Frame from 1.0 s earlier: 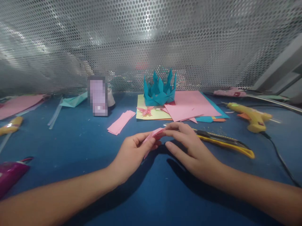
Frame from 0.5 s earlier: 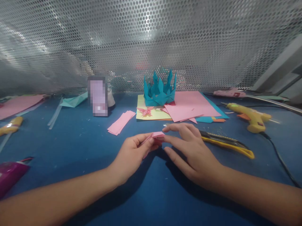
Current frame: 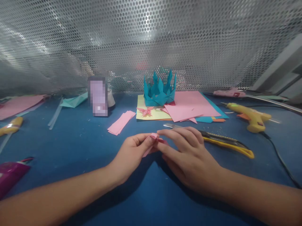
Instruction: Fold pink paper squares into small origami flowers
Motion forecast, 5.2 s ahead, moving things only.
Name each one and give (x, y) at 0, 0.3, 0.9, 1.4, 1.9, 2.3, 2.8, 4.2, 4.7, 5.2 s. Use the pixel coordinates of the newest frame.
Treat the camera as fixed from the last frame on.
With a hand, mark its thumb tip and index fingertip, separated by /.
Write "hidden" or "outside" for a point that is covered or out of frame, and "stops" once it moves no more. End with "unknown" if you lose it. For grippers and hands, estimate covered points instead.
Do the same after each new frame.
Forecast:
small folded pink paper: (153, 140) (157, 140) (159, 147) (157, 149) (158, 146) (158, 148) (159, 147) (160, 148) (161, 146) (161, 152)
left hand: (157, 135)/(166, 136) (158, 135)/(164, 138) (167, 143)/(166, 146) (163, 147)/(160, 154) (162, 141)/(161, 146) (162, 145)/(160, 149) (161, 141)/(160, 147) (165, 147)/(161, 155) (166, 144)/(162, 152) (167, 157)/(166, 160)
right hand: (167, 154)/(156, 147) (170, 144)/(165, 136) (167, 148)/(164, 149) (165, 152)/(163, 154) (167, 147)/(161, 146) (164, 150)/(161, 151) (166, 149)/(165, 155) (164, 151)/(168, 160) (164, 147)/(168, 159) (169, 153)/(161, 155)

